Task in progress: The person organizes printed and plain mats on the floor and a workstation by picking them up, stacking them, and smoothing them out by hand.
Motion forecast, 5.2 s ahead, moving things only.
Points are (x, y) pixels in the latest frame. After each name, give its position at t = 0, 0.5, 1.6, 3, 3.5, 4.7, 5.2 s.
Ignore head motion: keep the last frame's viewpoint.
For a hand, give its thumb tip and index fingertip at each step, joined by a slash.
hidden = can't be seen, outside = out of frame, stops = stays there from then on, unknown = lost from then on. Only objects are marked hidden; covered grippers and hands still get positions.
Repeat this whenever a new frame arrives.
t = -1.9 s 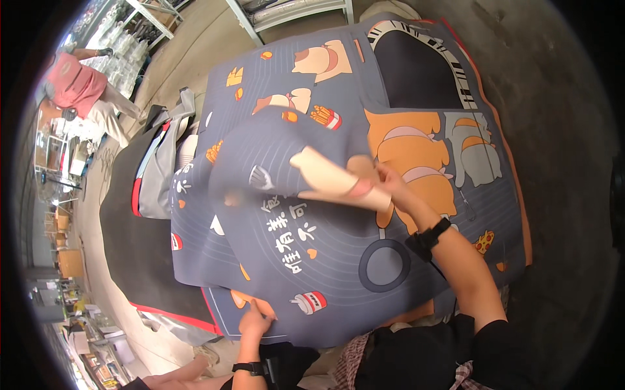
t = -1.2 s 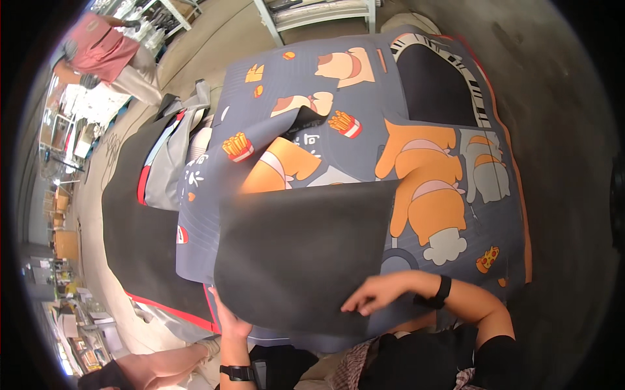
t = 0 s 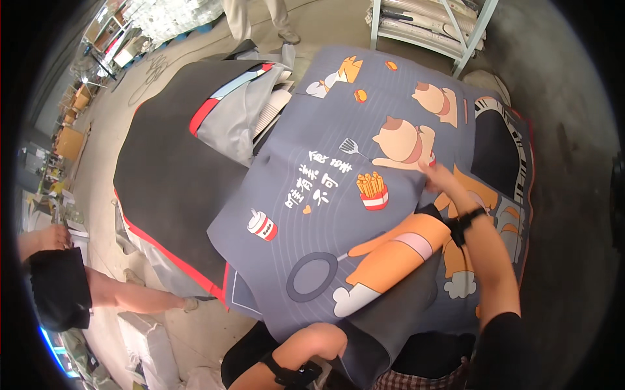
grey-blue chef cat printed mat: (400, 310) (398, 292) (429, 259) (426, 256) (420, 257) (412, 260) (406, 255)
grey-blue chef cat printed mat: (342, 214) (345, 180) (352, 178) stops
left hand: (325, 346)/(334, 346) (319, 356)/(333, 355) (351, 229)/(345, 228) (341, 300)/(356, 283) (332, 302)/(358, 280) (218, 269)/(220, 260) (313, 258)/(301, 246)
right hand: (418, 171)/(424, 183) (432, 84)/(437, 70) (445, 325)/(446, 318) (477, 296)/(480, 298) (480, 296)/(477, 299) (476, 279)/(470, 270) (392, 269)/(423, 236)

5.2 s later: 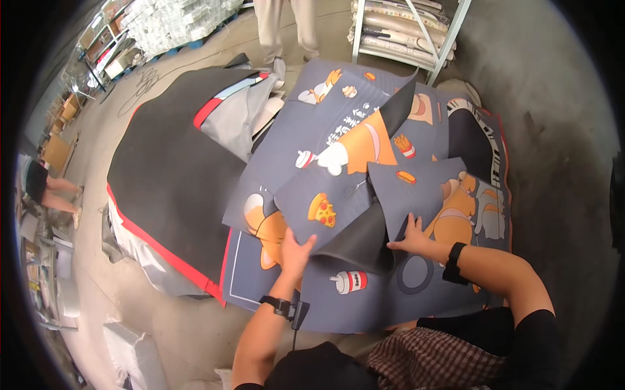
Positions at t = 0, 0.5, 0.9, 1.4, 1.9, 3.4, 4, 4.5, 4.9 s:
grey-blue chef cat printed mat: (400, 229) (425, 245) (447, 263) (501, 270) (576, 224) (441, 225) (407, 222) (402, 215) (405, 216)
grey-blue chef cat printed mat: (347, 166) (367, 176) (362, 179) (361, 182) (419, 112) stops
left hand: (315, 235)/(302, 227) (372, 272)/(384, 254) (344, 238)/(344, 241) (355, 261)/(358, 257) (440, 304)/(442, 307) (322, 256)/(320, 263) (332, 281)/(337, 285) (321, 240)/(342, 249) (340, 221)/(345, 223)
right hand: (390, 243)/(413, 213) (459, 224)/(453, 224) (529, 223)/(524, 222) (580, 223)/(575, 221) (533, 61)/(519, 58) (548, 233)/(549, 231) (484, 224)/(495, 220) (473, 268)/(472, 255) (455, 283)/(444, 275)

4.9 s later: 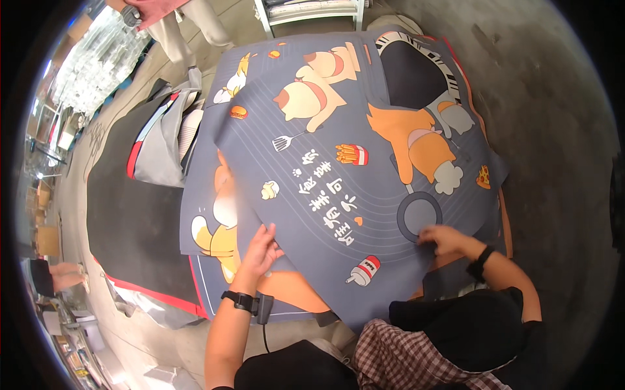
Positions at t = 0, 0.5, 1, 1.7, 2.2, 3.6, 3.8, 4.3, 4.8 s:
grey-blue chef cat printed mat: (352, 185) (353, 184) (342, 180) (353, 167) (345, 162) (343, 157) (342, 156) (346, 165) (341, 167)
left hand: (269, 221)/(281, 219) (281, 253)/(277, 244) (265, 214)/(256, 213) (293, 235)/(279, 233) (256, 227)/(250, 226) (252, 247)/(244, 239) (260, 251)/(241, 241) (256, 252)/(232, 233) (250, 256)/(237, 229)
right hand: (434, 243)/(417, 238) (363, 136)/(372, 125) (361, 85)/(367, 86) (477, 186)/(491, 192) (479, 183)/(491, 187) (410, 189)/(406, 172) (355, 88)/(349, 58) (339, 94)/(340, 64) (368, 170)/(364, 145)

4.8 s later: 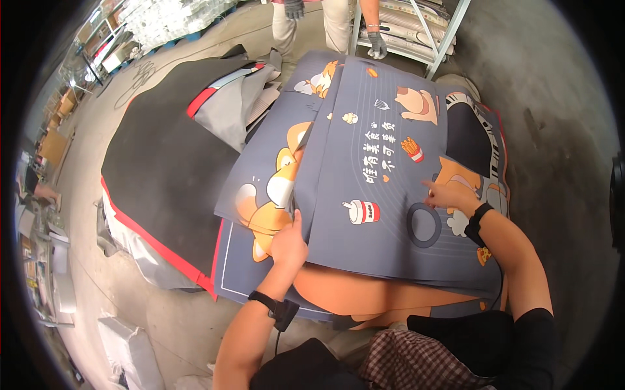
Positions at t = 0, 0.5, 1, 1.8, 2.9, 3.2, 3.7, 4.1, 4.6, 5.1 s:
left hand: (297, 239)/(294, 209) (294, 240)/(291, 213) (292, 237)/(291, 214) (378, 301)/(386, 275) (362, 320)/(364, 309) (363, 318)/(367, 309) (361, 320)/(364, 311) stops
right hand: (424, 199)/(424, 178) (409, 240)/(411, 210) (411, 245)/(409, 213) (416, 250)/(413, 216) (413, 247)/(410, 214) (413, 249)/(410, 217) (414, 250)/(410, 218) (414, 250)/(410, 218) (416, 251)/(411, 222) (417, 252)/(412, 223)

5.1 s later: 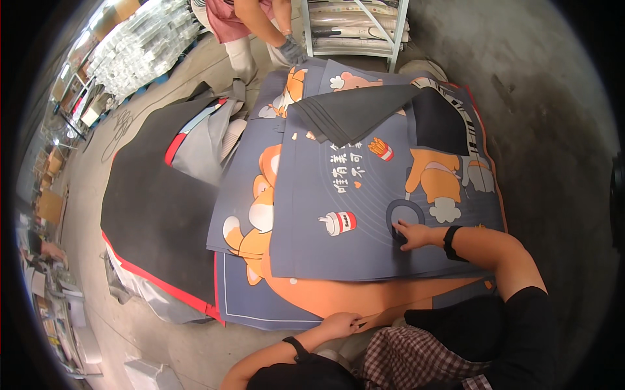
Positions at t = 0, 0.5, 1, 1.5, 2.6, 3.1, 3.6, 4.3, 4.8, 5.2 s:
grey-blue chef cat printed mat: (369, 195) (369, 195) (369, 195) (369, 195) (395, 195) (384, 187) (366, 192) (372, 191) (388, 193) (395, 197)
grey kitchen utensil printed mat: hidden hidden hidden hidden hidden (488, 232) (488, 232) (475, 224) (472, 208) (460, 235)
left hand: (358, 325)/(360, 315) (357, 324)/(359, 315) (338, 318)/(342, 310) (152, 259)/(158, 237) (446, 244)/(442, 232) (473, 199)/(464, 190) (429, 221)/(419, 213) (432, 224)/(415, 211) (455, 214)/(444, 213) (455, 240)/(447, 237)
right hand: (404, 248)/(394, 220) (402, 247)/(395, 221) (423, 240)/(422, 231) (474, 297)/(487, 289) (506, 233)/(502, 235) (455, 248)/(462, 227) (473, 248)/(479, 238) (500, 260)/(508, 259) (470, 253)/(470, 232) (490, 237)/(490, 236)

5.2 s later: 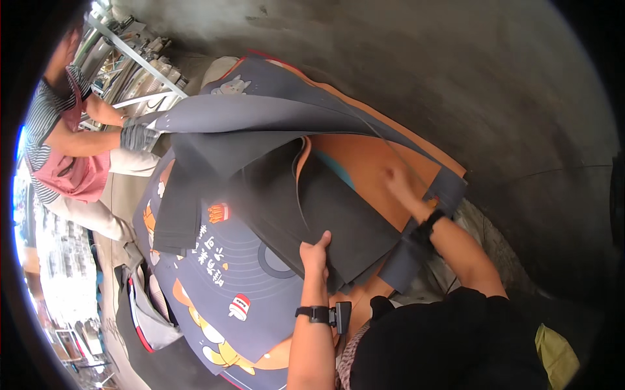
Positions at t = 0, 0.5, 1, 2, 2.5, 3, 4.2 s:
grey-blue chef cat printed mat: (262, 236) (258, 237) (254, 238) (209, 288) hidden hidden hidden
orange printed mat with dark backing: (366, 171) (366, 171) (363, 186) (275, 267) (248, 312) (300, 321) (201, 277)
piano-key and cat printed mat: (269, 125) (269, 125) (269, 125) (269, 125) (244, 213) (192, 247) (41, 184)
left hand: (330, 230)/(325, 230) (331, 238)/(326, 234) (332, 238)/(328, 235) (329, 316)/(330, 311) (253, 326)/(241, 325) (228, 341)/(232, 338) (237, 329)/(237, 325)
right hand: (373, 178)/(373, 175) (395, 156)/(394, 127) (393, 155)/(387, 138) (237, 331)/(254, 327) (343, 276)/(347, 270) (310, 238)/(297, 231) (201, 318)/(200, 324)

